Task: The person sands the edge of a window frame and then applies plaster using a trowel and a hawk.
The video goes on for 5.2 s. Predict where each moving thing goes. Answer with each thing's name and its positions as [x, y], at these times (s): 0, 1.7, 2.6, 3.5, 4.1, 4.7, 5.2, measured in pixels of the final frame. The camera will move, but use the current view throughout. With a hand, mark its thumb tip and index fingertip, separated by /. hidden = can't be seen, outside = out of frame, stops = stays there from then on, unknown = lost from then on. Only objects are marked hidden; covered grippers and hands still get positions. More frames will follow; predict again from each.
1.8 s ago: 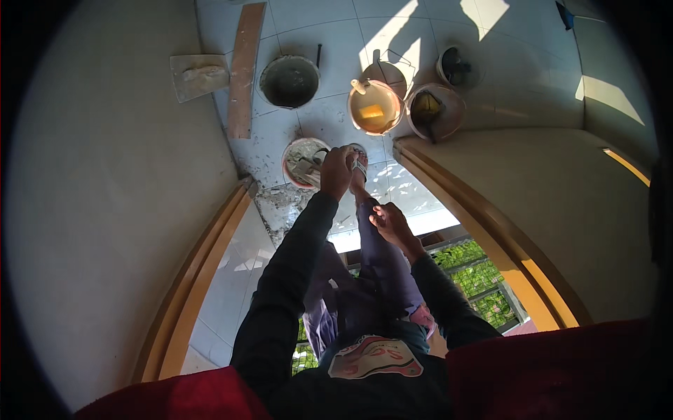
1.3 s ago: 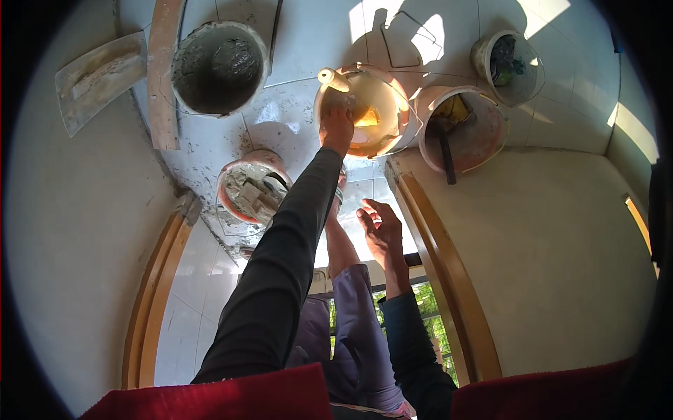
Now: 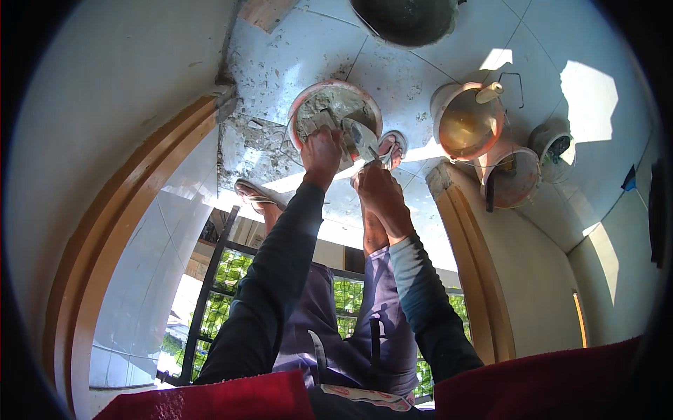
steel trowel with wooden handle: [364, 144] [373, 154] [355, 176] hidden hidden hidden hidden
rectangular wooden plaster hawk: [324, 126] [329, 130] [299, 194] outside outside stops
left hand: [336, 135]/[333, 129] [340, 142]/[325, 133] [291, 190]/[305, 179] outside/[150, 409] outside/[130, 407] outside/[130, 408] unknown
right hand: [360, 179]/[367, 168] [365, 196]/[374, 188] [357, 182]/[363, 174] outside outside outside outside

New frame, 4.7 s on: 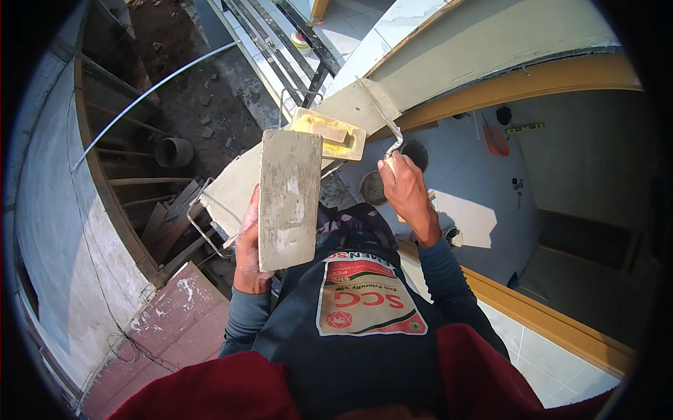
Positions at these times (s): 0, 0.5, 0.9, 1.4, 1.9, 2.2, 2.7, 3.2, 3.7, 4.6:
steel trowel with wooden handle: [391, 124] [401, 124] [408, 123] [398, 128] [406, 120] [402, 113] [417, 139] [398, 140] [429, 150] [492, 40]
rectangular wooden plaster hawk: [289, 199] [292, 201] [295, 202] [294, 201] [285, 204] [289, 203] [295, 195] [346, 121] [336, 88] [329, 137]
right hand: [385, 162]/[393, 160] [388, 168]/[398, 163] [400, 162]/[406, 160] [398, 169]/[406, 170] [402, 158]/[410, 159] [402, 157]/[408, 153] [422, 186]/[422, 177] [392, 186]/[400, 170] [451, 199]/[454, 198] [463, 81]/[444, 62]

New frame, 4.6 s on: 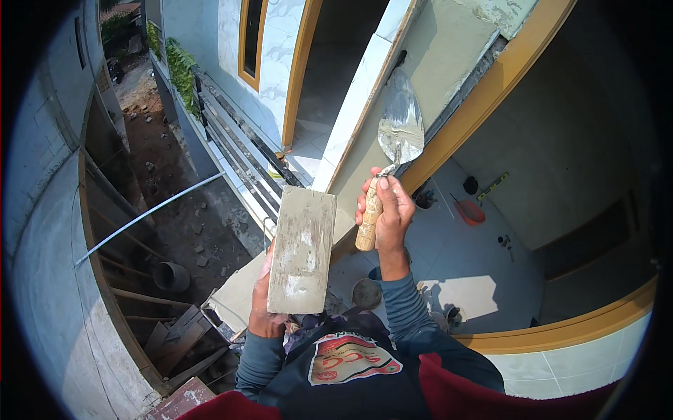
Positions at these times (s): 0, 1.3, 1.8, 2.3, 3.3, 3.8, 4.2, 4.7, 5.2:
steel trowel with wooden handle: [400, 136] [432, 226] [410, 296] [353, 300] [362, 307] [353, 303] [365, 305] [410, 273] [448, 242]
rectangular wooden plaster hawk: [302, 250] [342, 267] [353, 291] [324, 324] [336, 308] [333, 318] [345, 303] [398, 256] [369, 263]
left hand: [277, 266]/[282, 236] [308, 266]/[329, 259] [340, 287]/[350, 286] [316, 313]/[316, 320] [330, 305]/[334, 305] [328, 316]/[330, 316] [341, 301]/[342, 299] [384, 258]/[395, 258] [337, 279]/[366, 258]
right hand: [386, 180]/[372, 170] [424, 268]/[417, 257] [405, 311]/[407, 312] [349, 312]/[349, 312] [360, 314]/[359, 320] [355, 310]/[353, 315] [372, 317]/[366, 320] [418, 288]/[422, 278] [443, 268]/[447, 259]

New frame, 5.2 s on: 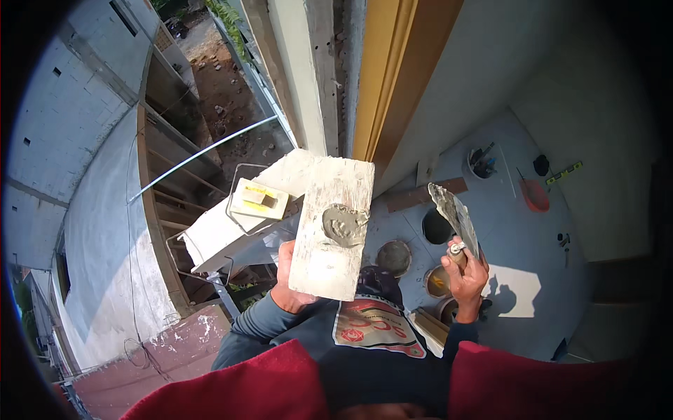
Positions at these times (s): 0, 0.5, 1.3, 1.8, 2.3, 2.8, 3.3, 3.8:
steel trowel with wooden handle: [461, 224] [413, 179] [376, 60] [370, 68] [348, 33] [356, 55] [337, 30] [352, 85]
rectangular wooden plaster hawk: [332, 228] [265, 134] [261, 166] [264, 163] [239, 71] [241, 60] [256, 3] [262, 4]
left hand: [293, 238]/[328, 221] [249, 165]/[269, 127] [240, 171]/[253, 140] [241, 172]/[253, 139] [221, 82]/[248, 49] [224, 67]/[252, 38] [230, 7]/outside [237, 8]/outside
right hand: [446, 255]/[454, 244] [439, 250]/[447, 223] [346, 151]/[364, 124] [347, 141]/[353, 124] [323, 113]/[332, 90] [335, 125]/[340, 107] [308, 100]/[314, 85] [321, 144]/[324, 131]

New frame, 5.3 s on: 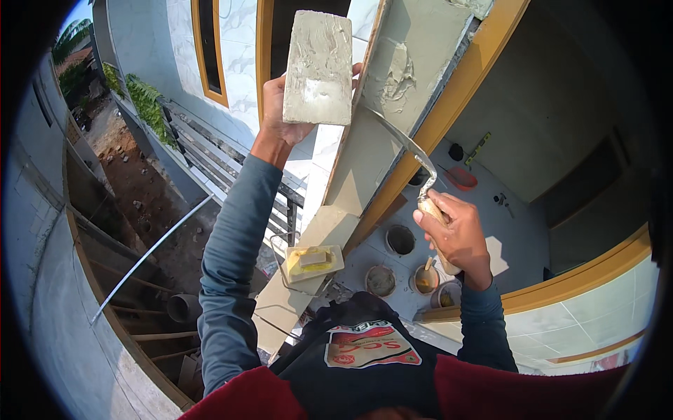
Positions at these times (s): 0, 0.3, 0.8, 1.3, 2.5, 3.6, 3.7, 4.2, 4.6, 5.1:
steel trowel with wooden handle: [413, 150] [478, 70] [392, 101] [421, 116] [392, 98] [367, 134] [368, 131] [368, 122] [393, 87] [386, 98]
right hand: [420, 212]/[423, 193] [479, 152]/[481, 136] [382, 161]/[373, 147] [400, 178]/[390, 162] [380, 154]/[369, 142] [320, 171]/[328, 176] [320, 168]/[328, 174] [322, 154]/[326, 164] [375, 145]/[361, 135] [379, 155]/[364, 142]

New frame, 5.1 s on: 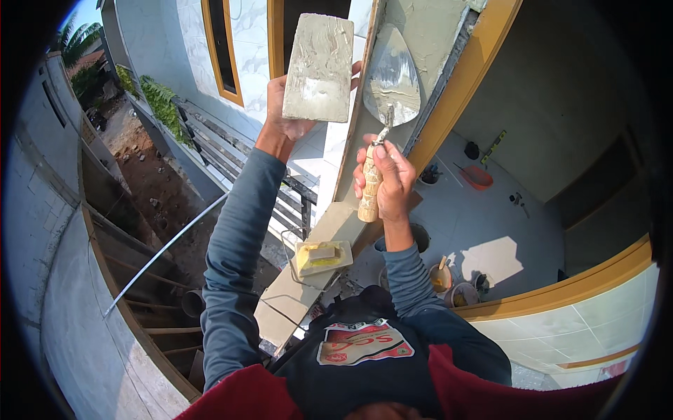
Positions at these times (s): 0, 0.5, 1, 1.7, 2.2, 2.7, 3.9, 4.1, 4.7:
steel trowel with wooden handle: [391, 94] [421, 111] [431, 106] [427, 115] [405, 70] [415, 60] [415, 152] [440, 99] [460, 40]
rectangular wooden plaster hawk: [319, 68] [326, 66] [325, 67] [315, 70] [321, 85] [321, 85] [271, 155] [274, 159] [260, 171]
left hand: [303, 67]/[341, 48] [309, 67]/[344, 53] [302, 69]/[343, 49] [298, 75]/[334, 51] [303, 85]/[333, 67] [306, 83]/[336, 70] [254, 155]/[279, 135] [257, 165]/[280, 140] [246, 180]/[268, 150]
right hand: [385, 150]/[371, 138] [395, 163]/[384, 152] [399, 157]/[389, 147] [413, 173]/[401, 162] [400, 124]/[383, 120] [431, 117]/[405, 115] [442, 189]/[457, 208] [473, 141]/[483, 165] [499, 91]/[479, 104]

